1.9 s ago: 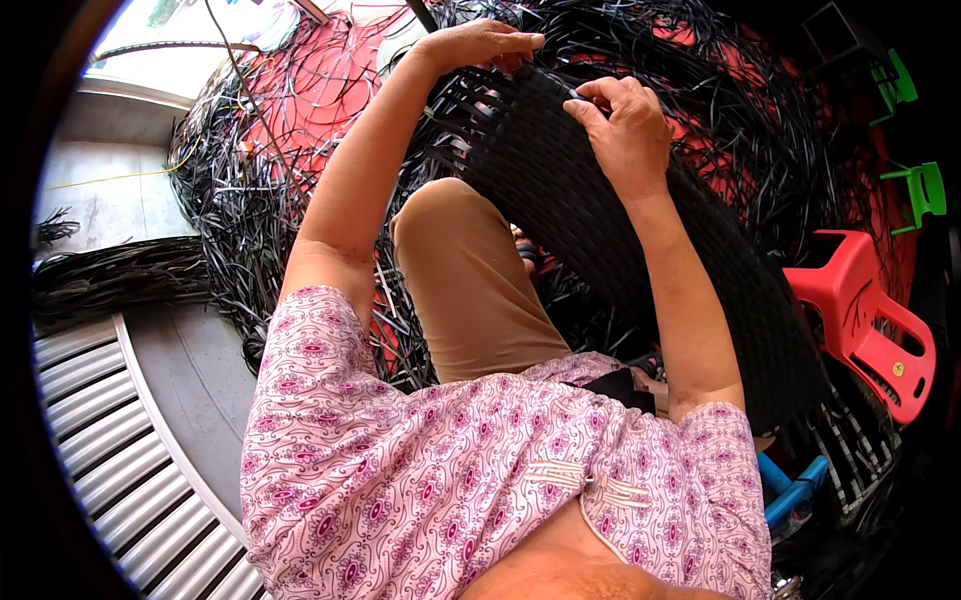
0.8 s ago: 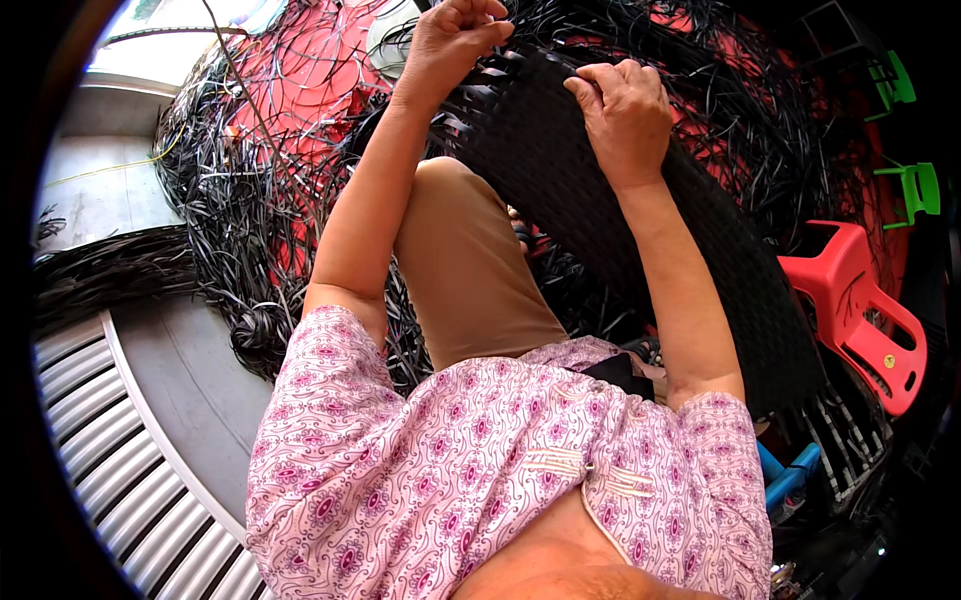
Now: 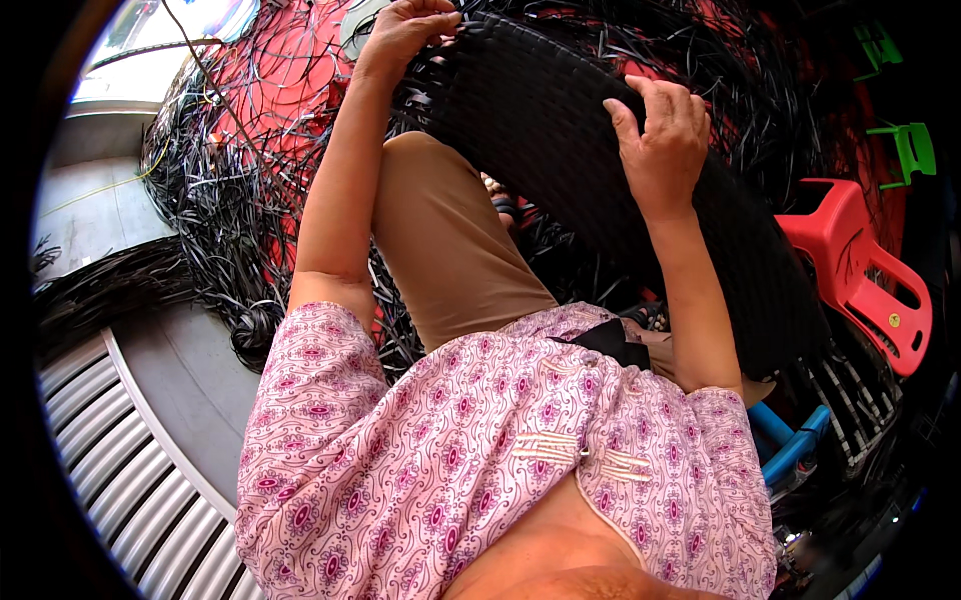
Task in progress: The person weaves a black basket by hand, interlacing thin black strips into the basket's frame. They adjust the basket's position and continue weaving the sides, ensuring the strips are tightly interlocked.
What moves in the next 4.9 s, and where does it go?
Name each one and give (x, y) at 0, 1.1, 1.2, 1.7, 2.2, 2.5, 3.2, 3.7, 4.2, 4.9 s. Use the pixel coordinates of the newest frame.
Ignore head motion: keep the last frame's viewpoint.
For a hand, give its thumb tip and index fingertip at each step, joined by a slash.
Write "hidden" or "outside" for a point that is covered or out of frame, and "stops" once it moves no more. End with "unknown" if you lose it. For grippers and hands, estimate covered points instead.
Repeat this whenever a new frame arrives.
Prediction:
black woven basket panel: (608, 187) (646, 202) (649, 201) (654, 211) (677, 228) (669, 224) (665, 229) (676, 239) (682, 245) (693, 263)
left hand: (450, 16)/(447, 13) (598, 106)/(615, 82) (619, 126)/(636, 97) (646, 149)/(662, 124) (667, 140)/(673, 116) (719, 181)/(722, 157) (711, 188)/(716, 164) (743, 223)/(754, 199) (748, 236)/(761, 215) (760, 264)/(781, 239)
right hand: (609, 99)/(627, 75) (650, 162)/(680, 134) (654, 165)/(684, 140) (664, 175)/(688, 155) (683, 211)/(711, 189) (725, 207)/(753, 181) (718, 210)/(741, 188) (749, 241)/(769, 220) (751, 241)/(771, 233) (762, 270)/(787, 257)

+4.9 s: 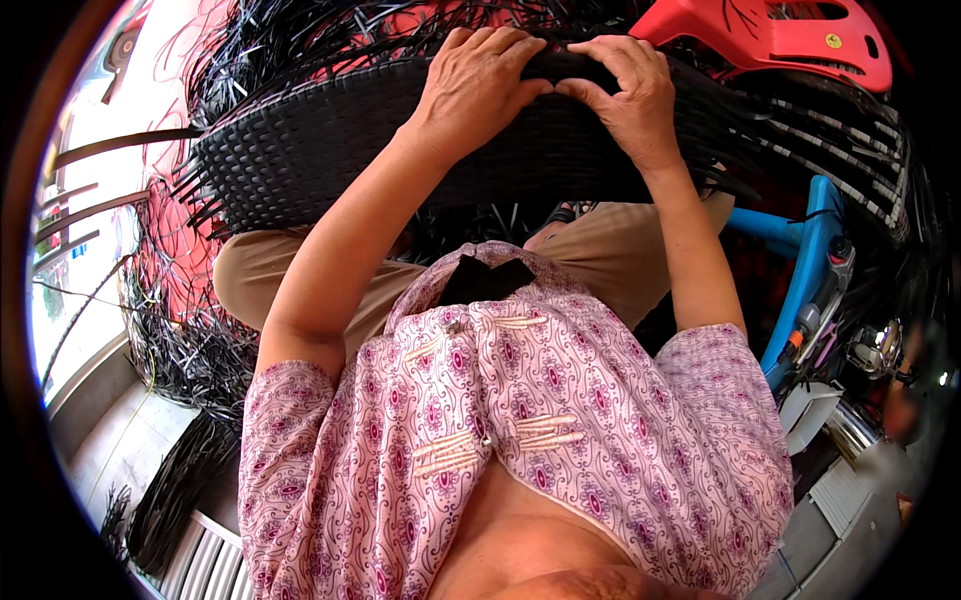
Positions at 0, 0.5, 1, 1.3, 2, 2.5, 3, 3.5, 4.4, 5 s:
black woven basket panel: (466, 150) (535, 124) (501, 128) (497, 132) (498, 141) (496, 133) (476, 131) (440, 139) (409, 143) (415, 146)
left hand: (545, 84)/(543, 41) (544, 86)/(545, 43) (543, 86)/(544, 43) (541, 87)/(539, 45) (573, 76)/(571, 39) (612, 82)/(617, 54) (615, 94)/(633, 65) (406, 78)/(405, 43) (367, 91)/(365, 54) (373, 92)/(369, 60)
right hand: (561, 87)/(577, 49) (730, 99)/(730, 100) (761, 109)/(753, 114) (770, 116)/(761, 124) (640, 84)/(658, 61) (637, 85)/(660, 64) (642, 90)/(664, 70) (432, 74)/(452, 43) (399, 85)/(410, 50) (394, 84)/(408, 53)

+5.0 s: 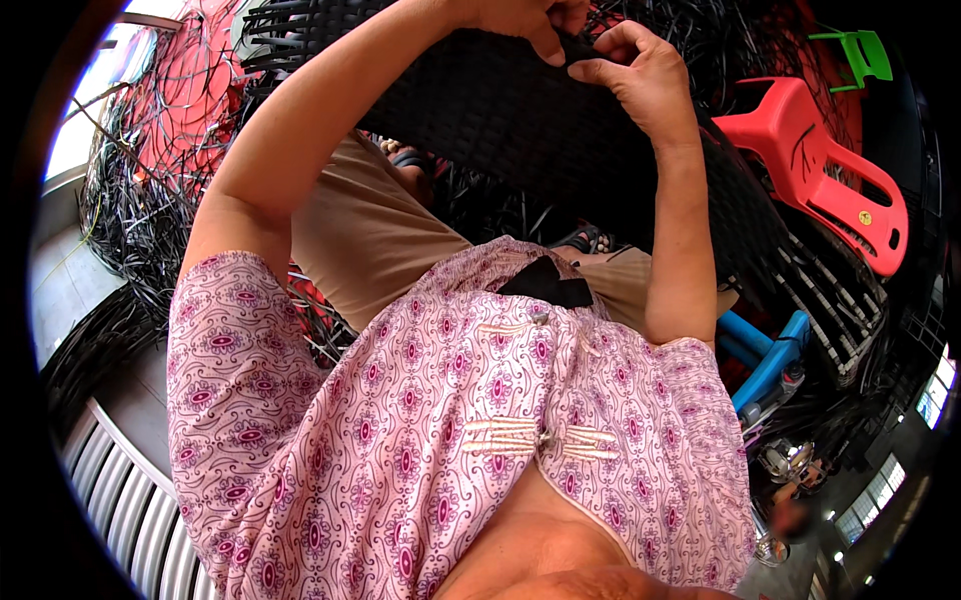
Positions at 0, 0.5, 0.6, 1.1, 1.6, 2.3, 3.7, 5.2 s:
black woven basket panel: (553, 135) (543, 125) (543, 120) (534, 113) (526, 114) (510, 102) (482, 93) (456, 73)
left hand: (550, 64)/(562, 32) (516, 42)/(529, 12) (506, 39)/(523, 9) (500, 38)/(514, 7) (495, 35)/(506, 8) (451, 17)/outside outside outside
right hand: (574, 71)/(599, 53) (558, 59)/(586, 37) (540, 51)/(569, 29) (532, 48)/(555, 30) (527, 44)/(550, 25) (472, 24)/(500, 5) (404, 5)/outside (347, 2)/outside

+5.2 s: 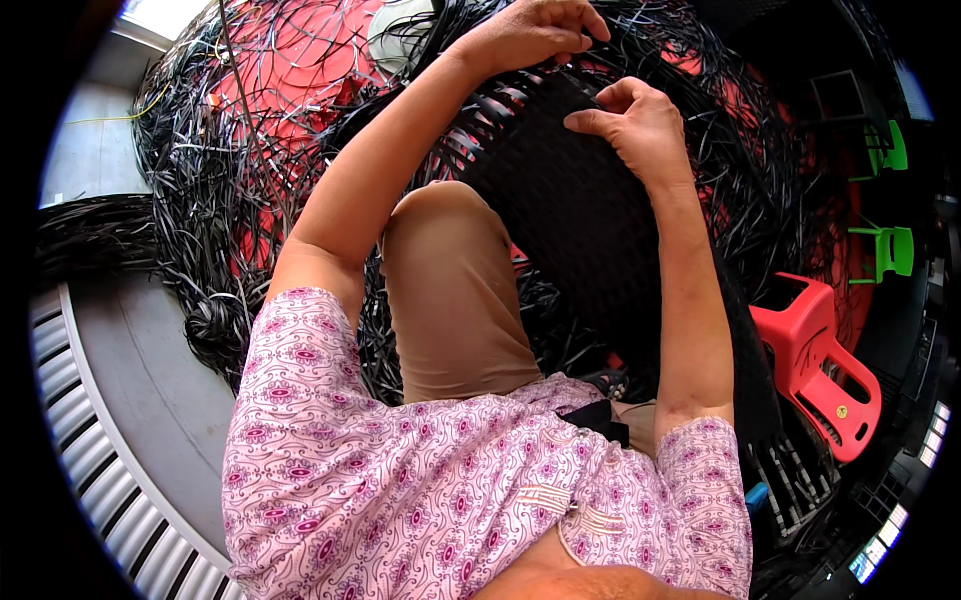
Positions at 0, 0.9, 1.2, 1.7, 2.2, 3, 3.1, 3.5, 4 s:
black woven basket panel: (628, 255) (621, 251) (618, 253) (640, 273) (635, 272) (626, 267) (630, 267) (637, 263) (661, 297)
left hand: (589, 49)/(602, 41) (548, 49)/(553, 40) (545, 50)/(546, 40) (529, 46)/(531, 36) (531, 46)/(530, 34) (525, 47)/(526, 37) (530, 47)/(533, 36) (531, 37)/(542, 31) (490, 4)/(492, 7)
right hand: (571, 122)/(602, 104) (567, 116)/(595, 104) (567, 113)/(600, 101) (580, 129)/(613, 104) (635, 177)/(659, 169) (629, 179)/(654, 166) (631, 184)/(661, 163) (701, 271)/(737, 255) (691, 269)/(727, 262)

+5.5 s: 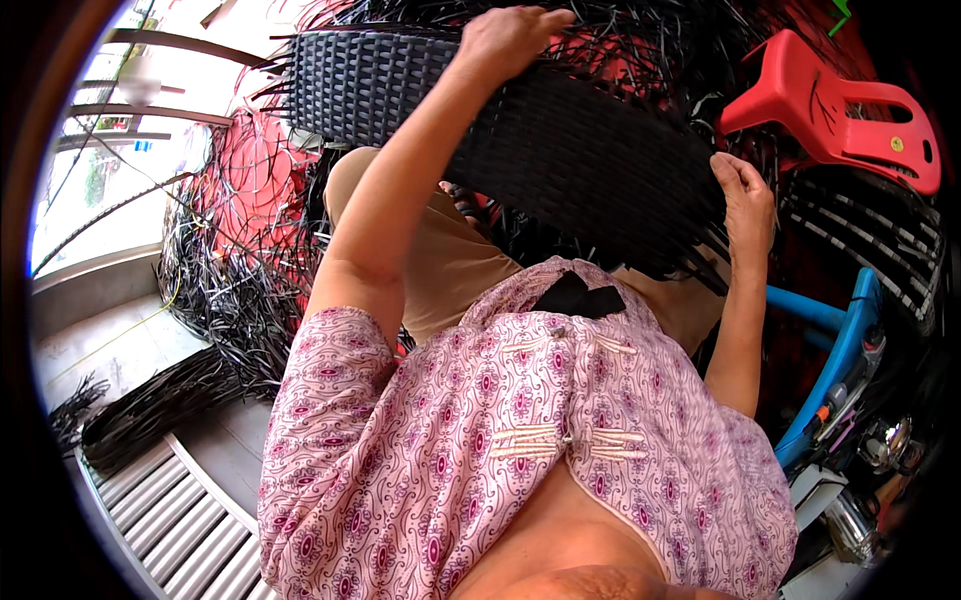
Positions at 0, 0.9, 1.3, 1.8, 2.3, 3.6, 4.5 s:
black woven basket panel: (533, 147) (526, 142) (500, 127) (485, 114) (465, 106) (466, 105) (457, 100)
left hand: (556, 26)/(548, 14) (594, 34)/(547, 25) (459, 6)/(431, 27) (361, 6)/(338, 10) (285, 19)/(268, 30) (288, 28)/(290, 36) (273, 32)/(267, 40)
right hand: (720, 158)/(718, 158) (722, 167)/(723, 172) (722, 169)/(722, 170) (721, 170)/(722, 170) (726, 176)/(727, 177) (730, 176)/(730, 177) (732, 172)/(725, 166)

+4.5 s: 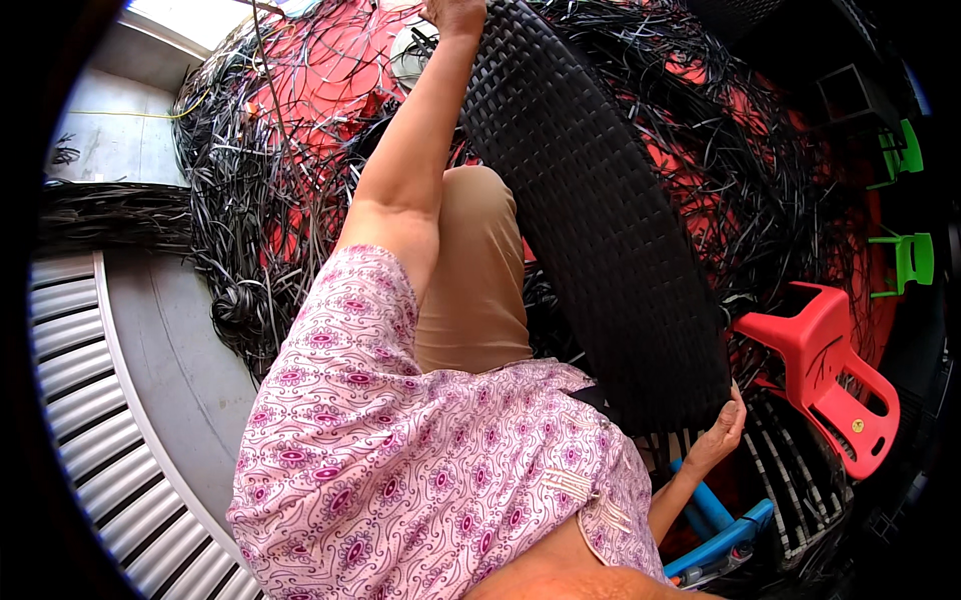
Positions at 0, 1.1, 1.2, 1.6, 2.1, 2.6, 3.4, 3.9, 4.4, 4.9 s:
black woven basket panel: (601, 210) (627, 279) (629, 283) (665, 290) (710, 218) (717, 210) (704, 300) (714, 300) (703, 311) (692, 323)
left hand: outside (637, 189)/(655, 172) (644, 202)/(665, 187) (703, 195)/(721, 167) (660, 221)/(662, 193) (680, 223)/(670, 242) (662, 269)/(652, 278) (693, 295)/(675, 282) (678, 310)/(672, 296) (664, 316)/(657, 301)
right hand: (736, 402)/(732, 389) (729, 406)/(737, 401) (729, 404)/(739, 400) (770, 369)/(770, 360) (813, 315)/(805, 309) (808, 322)/(804, 317) (759, 383)/(777, 384) (694, 366)/(713, 367) (673, 382)/(695, 384) (675, 421)/(691, 424)

